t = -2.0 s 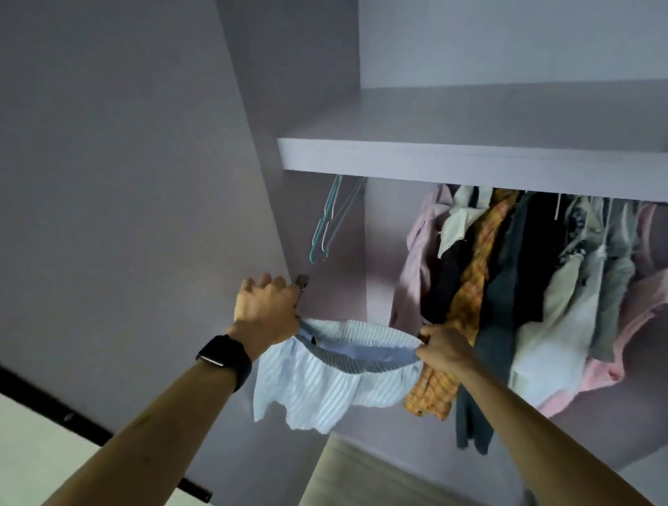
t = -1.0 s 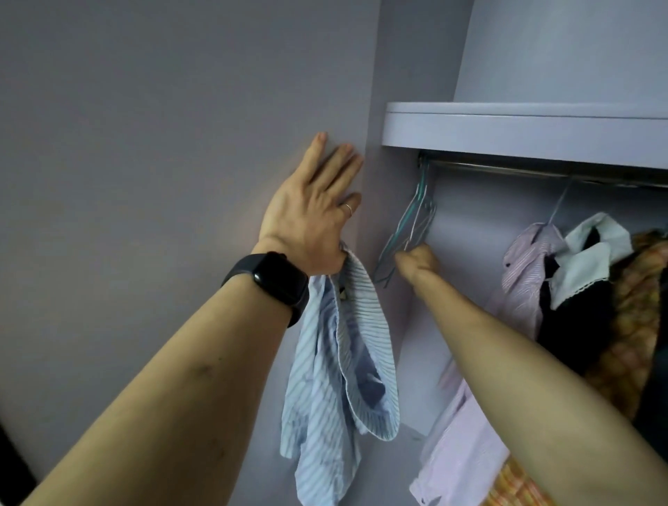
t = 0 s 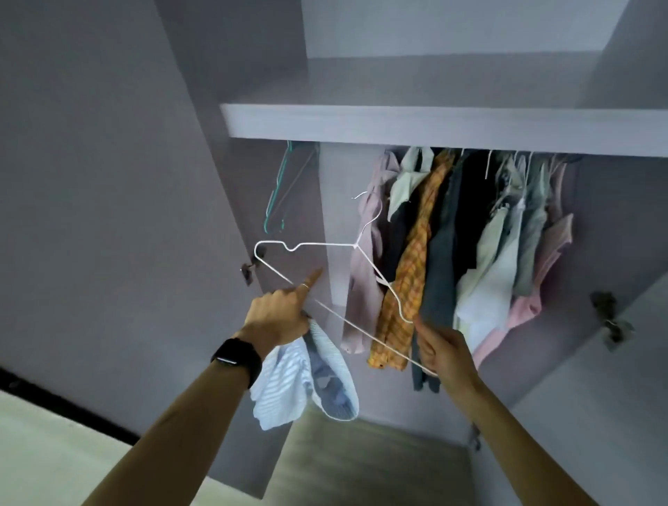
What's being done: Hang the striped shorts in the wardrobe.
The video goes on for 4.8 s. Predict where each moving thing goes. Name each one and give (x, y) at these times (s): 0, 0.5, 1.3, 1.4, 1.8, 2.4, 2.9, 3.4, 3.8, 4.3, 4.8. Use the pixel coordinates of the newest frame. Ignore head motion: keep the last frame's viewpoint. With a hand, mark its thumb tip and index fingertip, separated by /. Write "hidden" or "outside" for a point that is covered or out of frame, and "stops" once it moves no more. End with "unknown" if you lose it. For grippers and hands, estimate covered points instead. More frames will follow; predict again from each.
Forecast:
blue and white striped shorts: (305, 378) (371, 402) (355, 380) (358, 373) (374, 357) (361, 321) (374, 337) (344, 339) (306, 330) (345, 332) (323, 344)
white wire hanger: (344, 282) (400, 337) (429, 282) (445, 273) (406, 286) (392, 297) (368, 267) (338, 282) (302, 273) (323, 281) (313, 288)
left hand: (299, 319)/(322, 269) (334, 349)/(348, 320) (327, 313)/(351, 276) (325, 308)/(339, 297) (343, 274)/(354, 271) (291, 269)/(292, 268) (358, 255)/(357, 257) (354, 259)/(342, 266) (318, 245)/(307, 261) (337, 255)/(330, 270) (322, 253)/(317, 272)
right hand: (411, 322)/(435, 357) (413, 323)/(410, 331) (448, 257)/(449, 275) (469, 269)/(481, 285) (438, 283)/(437, 296) (384, 272)/(409, 287) (353, 237)/(373, 258) (385, 277)/(403, 296) (389, 274)/(384, 269) (385, 259)/(387, 270) (403, 306)/(413, 314)

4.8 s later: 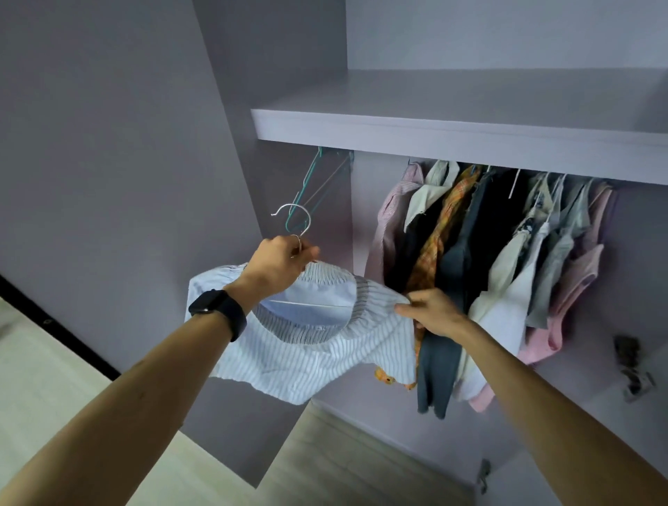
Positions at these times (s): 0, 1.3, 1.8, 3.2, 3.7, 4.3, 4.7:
blue and white striped shorts: (308, 332) (300, 353) (347, 342) (342, 340) (330, 346) (331, 265) (348, 249)
white wire hanger: (300, 276) (317, 301) (346, 291) (340, 296) (321, 284) (342, 204) (370, 192)
left hand: (315, 246)/(310, 263) (338, 275)/(334, 289) (321, 294)/(287, 285) (330, 281)/(330, 287) (320, 265)/(323, 267) (315, 146)/(308, 103) (319, 146)/(305, 106)
right hand: (396, 310)/(405, 319) (339, 332)/(343, 325) (358, 283)/(354, 275) (376, 314)/(382, 296) (357, 298)/(360, 300) (340, 226)/(339, 231) (364, 203)/(371, 205)

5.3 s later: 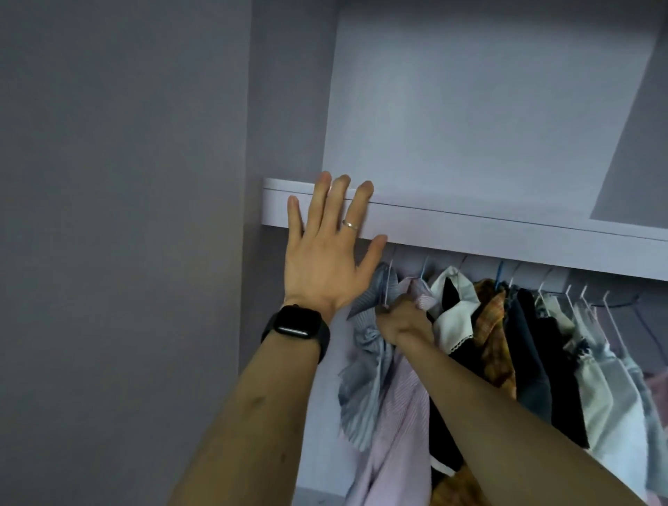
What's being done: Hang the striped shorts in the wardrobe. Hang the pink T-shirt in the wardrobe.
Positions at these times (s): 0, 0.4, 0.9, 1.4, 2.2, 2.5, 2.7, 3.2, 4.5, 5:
blue and white striped shorts: (365, 360) (384, 334) stops
left hand: (377, 234)/(360, 185) (367, 245)/(361, 171) outside outside unknown
right hand: (381, 303)/(395, 303) (436, 348)/(437, 332) outside unknown

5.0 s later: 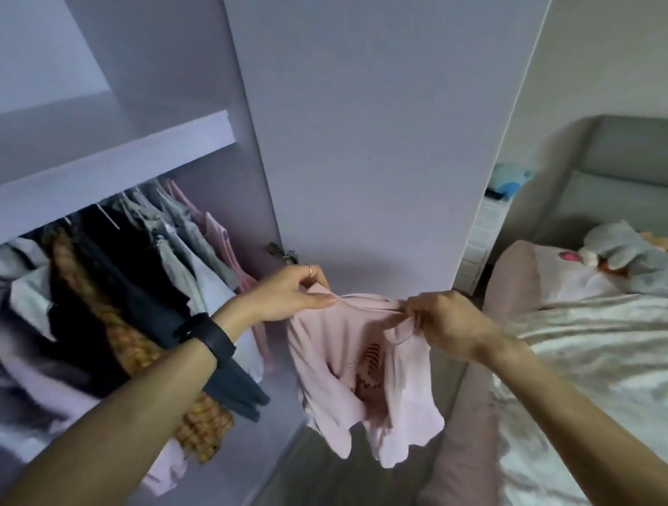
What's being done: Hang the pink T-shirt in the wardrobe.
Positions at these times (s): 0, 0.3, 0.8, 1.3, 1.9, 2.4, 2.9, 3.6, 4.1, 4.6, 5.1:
pink T-shirt with red print: (365, 370) (329, 368) (294, 366) (257, 384) (161, 475) outside outside outside outside outside outside
teal plastic hanger: hidden hidden hidden outside outside outside outside outside outside outside (18, 462)
left hand: (335, 301)/(326, 295) (290, 308)/(285, 297) (225, 299)/(206, 292) (149, 359)/(145, 359) outside outside outside outside outside outside outside
right hand: (425, 320)/(410, 326) (348, 320)/(362, 309) (338, 294)/(329, 287) (274, 305)/(278, 301) (182, 343)/(169, 350) (18, 421)/(43, 417) outside outside outside outside (144, 405)/(157, 432)

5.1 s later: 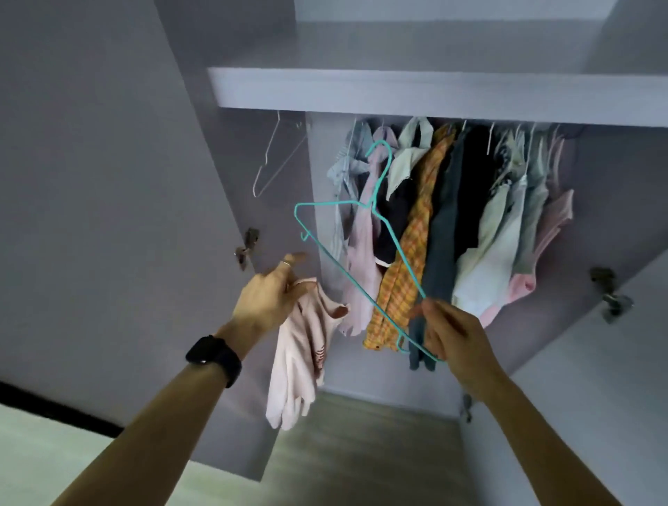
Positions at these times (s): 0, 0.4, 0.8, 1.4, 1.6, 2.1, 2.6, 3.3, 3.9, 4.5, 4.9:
pink T-shirt with red print: (303, 349) (374, 382) (400, 406) (392, 381) (404, 369) (419, 347) (401, 308) (409, 293) (420, 293) (429, 306) (403, 310)
teal plastic hanger: (365, 256) (390, 298) (429, 323) (552, 231) (540, 218) (433, 243) (445, 243) (456, 225) (492, 227) (432, 198) (399, 211)
left hand: (313, 281)/(308, 255) (348, 313)/(357, 309) (384, 339)/(404, 316) (399, 303)/(403, 302) (400, 285)/(400, 281) (373, 223)/(375, 225) (325, 190)/(327, 193) (332, 164)/(333, 164) (346, 117)/(349, 120) (374, 188)/(370, 188) (382, 201)/(394, 191)
right hand: (423, 296)/(411, 318) (439, 382)/(427, 368) (462, 272)/(453, 292) (568, 264)/(570, 268) (562, 239)/(560, 242) (474, 240)/(470, 254) (495, 228)/(482, 252) (508, 216)/(498, 242) (499, 193)/(510, 227) (410, 143)/(433, 170) (439, 199)/(437, 205)

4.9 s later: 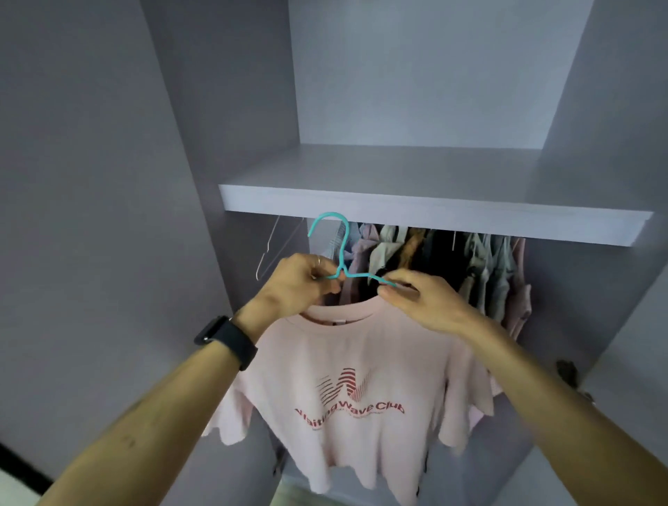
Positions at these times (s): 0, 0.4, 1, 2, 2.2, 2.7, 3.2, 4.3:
pink T-shirt with red print: (350, 386) (324, 400) (334, 401) (333, 408) (331, 417) (324, 437) (273, 401) (288, 340)
teal plastic hanger: (344, 297) (333, 326) (330, 321) (335, 337) (333, 347) (316, 349) (289, 311) (310, 263)
left hand: (334, 288)/(342, 280) (344, 297)/(330, 313) (338, 293)/(325, 304) (340, 308)/(335, 318) (342, 319)/(337, 331) (317, 326)/(309, 330) (256, 226)/(259, 190) (273, 205)/(264, 180)
right hand: (381, 287)/(382, 291) (399, 300)/(392, 296) (401, 321)/(397, 320) (391, 333)/(386, 329) (387, 357)/(380, 349) (347, 371)/(350, 372) (282, 334)/(281, 339) (305, 270)/(304, 279)

